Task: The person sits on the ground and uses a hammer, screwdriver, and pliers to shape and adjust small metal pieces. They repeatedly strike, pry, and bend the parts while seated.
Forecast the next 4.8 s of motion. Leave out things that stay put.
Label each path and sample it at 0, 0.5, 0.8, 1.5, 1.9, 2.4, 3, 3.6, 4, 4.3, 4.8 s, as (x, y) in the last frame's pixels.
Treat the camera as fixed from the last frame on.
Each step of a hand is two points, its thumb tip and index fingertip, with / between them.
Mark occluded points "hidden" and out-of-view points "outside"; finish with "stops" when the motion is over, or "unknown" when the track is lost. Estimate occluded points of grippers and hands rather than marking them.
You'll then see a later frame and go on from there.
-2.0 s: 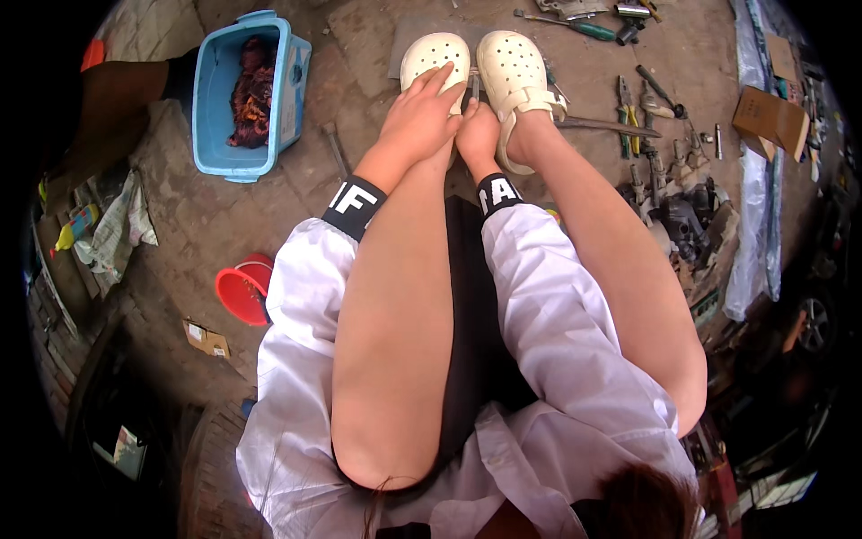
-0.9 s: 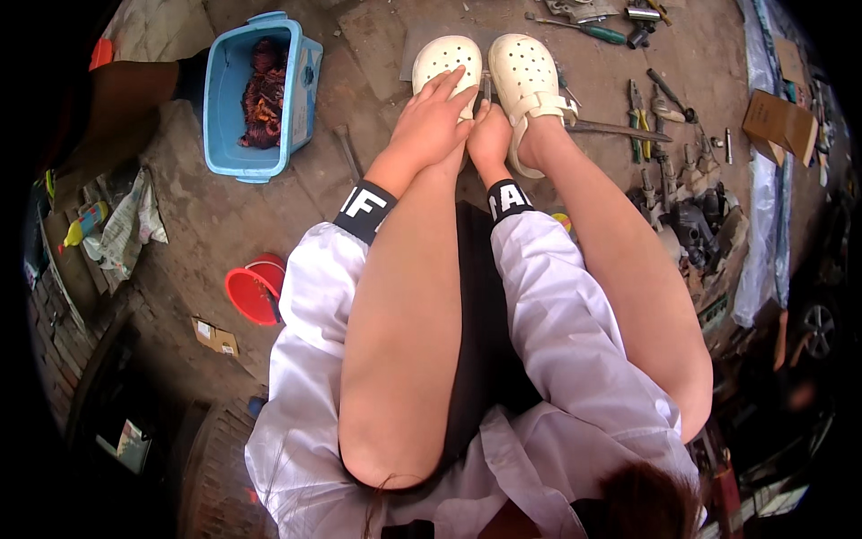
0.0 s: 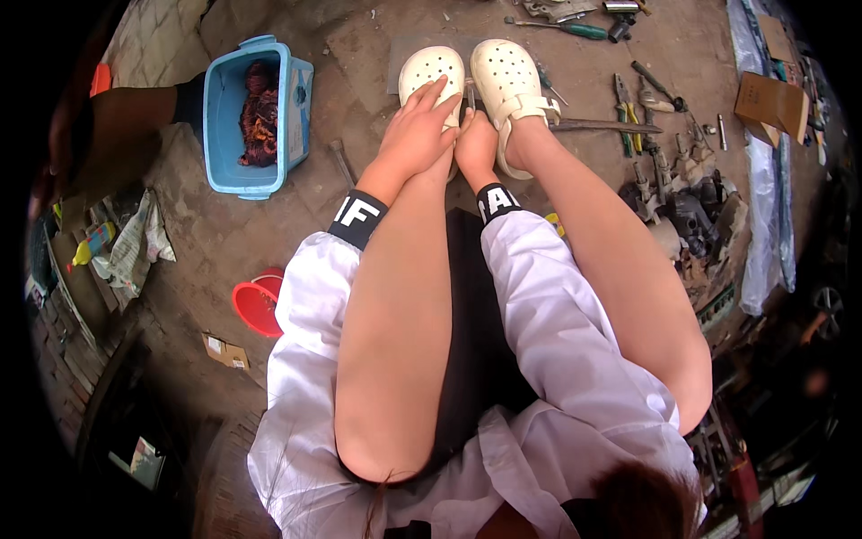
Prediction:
metal utility knife: (470, 100) (473, 100) (473, 98) (476, 104) (483, 105) (480, 93) (499, 99) (481, 86) (491, 92) (503, 82) (506, 86)
left hand: (453, 129)/(459, 95) (454, 128)/(460, 95) (454, 130)/(460, 96) (453, 131)/(460, 97) (436, 149)/(452, 121) (406, 155)/(412, 132) (314, 446)/(288, 417) (454, 87)/(449, 72) (464, 86)/(466, 85) stops
right hand: (469, 109)/(467, 124) (470, 107)/(469, 122) (471, 108)/(468, 124) (473, 112)/(470, 127) (477, 111)/(470, 123) (463, 102)/(478, 106) (483, 111)/(494, 110) (472, 94)/(480, 97) (470, 96)/(476, 95) (476, 80)/(481, 80) (482, 81)/(479, 82)

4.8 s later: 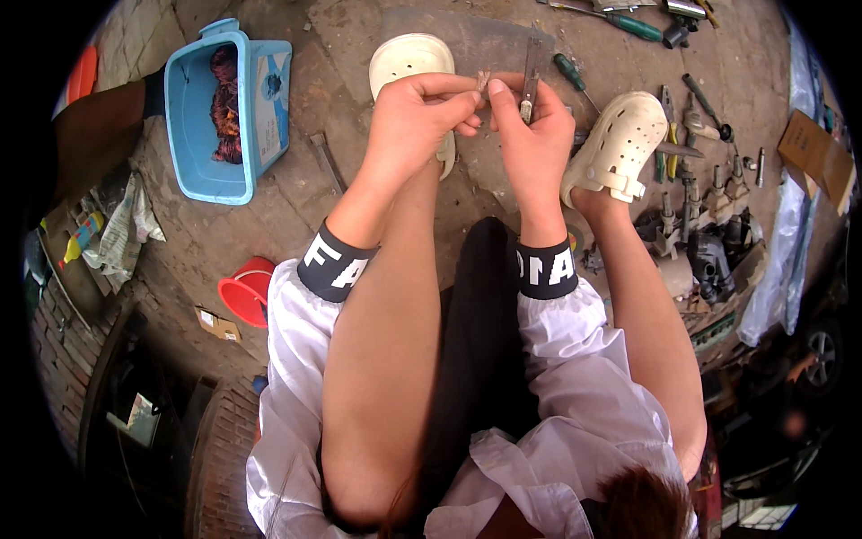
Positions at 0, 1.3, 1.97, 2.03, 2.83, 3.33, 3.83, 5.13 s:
metal utility knife: (528, 94) (518, 90) (524, 88) (525, 87) (483, 109) (467, 107) stops
small piece of copper wire: (483, 86) (479, 87) (484, 99) (484, 100) (470, 80) (460, 78) stops
left hand: (477, 96)/(481, 88) (473, 105)/(478, 97) (474, 110)/(479, 111) (474, 112)/(479, 111) (460, 94)/(465, 96) (453, 94)/(454, 96) (454, 91)/(455, 94) (454, 87)/(457, 89)
right hand: (496, 85)/(493, 84) (486, 94)/(485, 92) (495, 88)/(484, 99) (495, 90)/(484, 103) (497, 122)/(495, 129) (475, 120)/(469, 133) stops

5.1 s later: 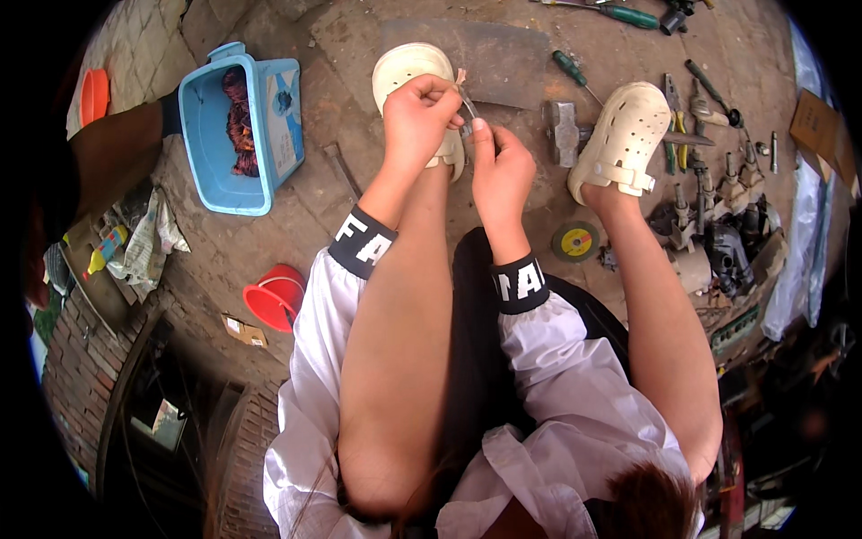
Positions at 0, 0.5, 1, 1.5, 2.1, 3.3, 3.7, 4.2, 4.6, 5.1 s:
metal utility knife: (471, 110) (473, 98) (474, 107) (471, 107) (482, 99) (570, 102) (571, 99) (571, 108) (568, 95) (509, 119)
small piece of copper wire: (461, 78) (461, 86) (462, 76) (458, 77) (459, 83) (500, 116) (497, 125) (498, 112) (491, 100) (479, 91)
left hand: (454, 93)/(458, 95) (454, 98)/(455, 100) (455, 90)/(460, 92) (451, 92)/(454, 94) (455, 100)/(458, 102) (482, 129)/(491, 140) (476, 126)/(494, 148) (487, 128)/(498, 134) (483, 120)/(491, 125) (469, 108)/(479, 117)
right hand: (479, 123)/(478, 140) (478, 107)/(477, 123) (481, 119)/(482, 133) (477, 121)/(480, 135) (489, 110)/(491, 123) (510, 122)/(505, 114) (509, 131)/(499, 118) (509, 124)/(508, 122) (543, 115)/(526, 127) (524, 131)/(514, 152)

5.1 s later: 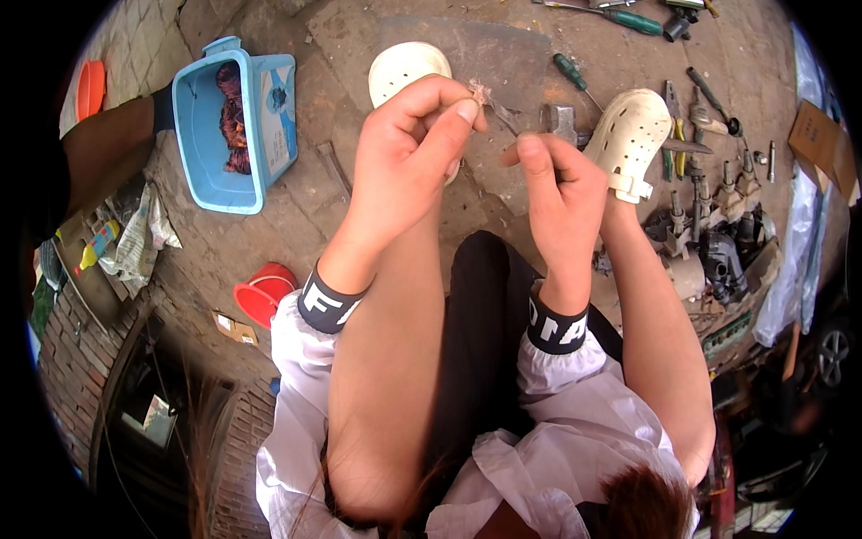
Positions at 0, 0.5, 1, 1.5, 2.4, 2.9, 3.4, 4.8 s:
metal utility knife: (509, 123) (554, 104) (574, 89) (569, 93) (585, 101) (504, 121) (488, 117) (554, 90)
small piece of copper wire: (480, 93) (472, 88) (523, 104) (502, 116) (510, 119) (485, 83) (478, 81) hidden
left hand: (469, 111)/(478, 120) (465, 109)/(478, 120) (496, 139)/(504, 134) (497, 135)/(496, 119) (491, 136)/(500, 121) (468, 108)/(473, 94) (461, 108)/(465, 92) (454, 88)/(467, 77)
right hand: (524, 136)/(513, 157) (562, 114)/(528, 144) (542, 96)/(509, 100) (518, 109)/(507, 106) (532, 111)/(514, 107) (512, 138)/(504, 144) (500, 138)/(504, 149) (549, 105)/(532, 115)

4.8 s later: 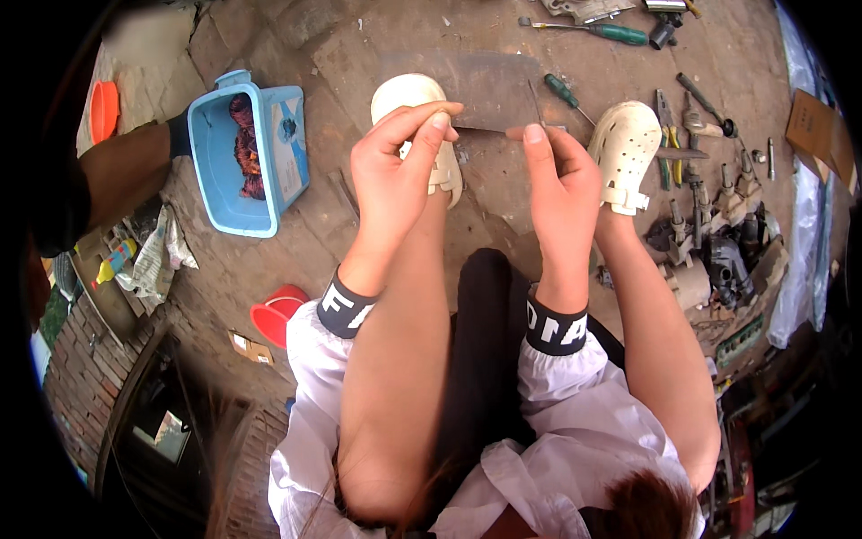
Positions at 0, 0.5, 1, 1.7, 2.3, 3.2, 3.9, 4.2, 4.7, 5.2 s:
metal utility knife: (537, 110) (485, 175) (512, 166) hidden (593, 74) (650, 89) (516, 126) (516, 116) (507, 101) (554, 95)
small piece of copper wire: hidden hidden hidden outside (537, 141) (506, 119) (461, 77) (469, 72) (471, 67) (475, 76)
left hand: (443, 118)/(454, 106) (412, 122)/(427, 110) (391, 134)/(390, 101) outside (503, 170)/(509, 155) (457, 156)/(461, 139) (438, 113)/(428, 119) (452, 108)/(441, 113) (456, 92)/(447, 102) (460, 104)/(451, 105)
right hand: (532, 126)/(520, 136) (479, 187)/(490, 179) (491, 169)/(498, 170) outside (556, 150)/(548, 141) (615, 129)/(580, 114) (522, 165)/(520, 167) (523, 148)/(522, 154) (517, 127)/(513, 138) (561, 118)/(552, 134)

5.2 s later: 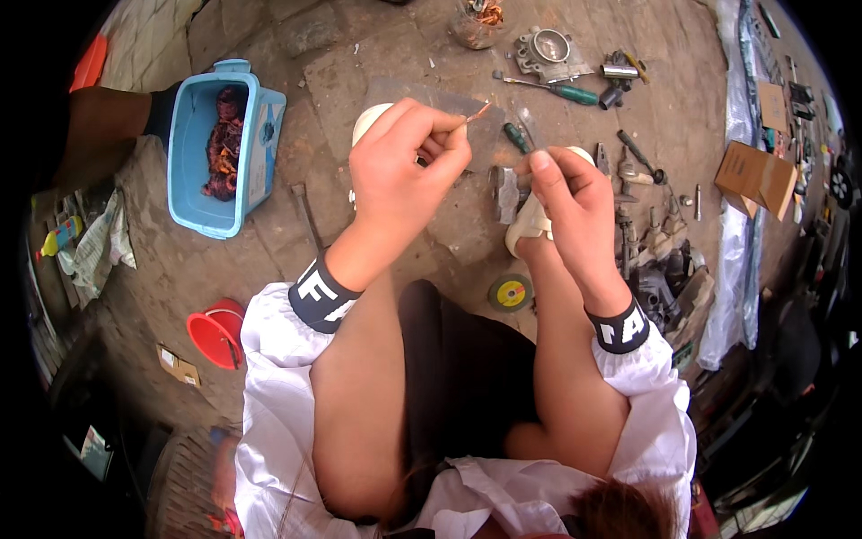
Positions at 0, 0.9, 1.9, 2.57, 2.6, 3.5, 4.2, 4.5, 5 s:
metal utility knife: (529, 137) (562, 127) (594, 134) (586, 126) (586, 126) (526, 174) (540, 186) (536, 188) (562, 156)
small piece of copper wire: (477, 113) (513, 154) (501, 149) (525, 165) (525, 165) (498, 145) (511, 154) stops
left hand: (458, 133)/(454, 132) (493, 167)/(494, 158) (504, 162)/(513, 157) (519, 182)/(522, 173) (520, 184)/(523, 176) (484, 162)/(498, 175) (500, 176)/(512, 182) (498, 182)/(512, 189) (501, 171)/(514, 181)
right hand: (533, 155)/(521, 168) (534, 155)/(528, 147) (541, 152)/(538, 148) (541, 146)/(536, 152) (542, 146)/(537, 152) (537, 189)/(534, 192) (549, 202)/(549, 209) (543, 205)/(545, 214) (572, 179)/(558, 182)

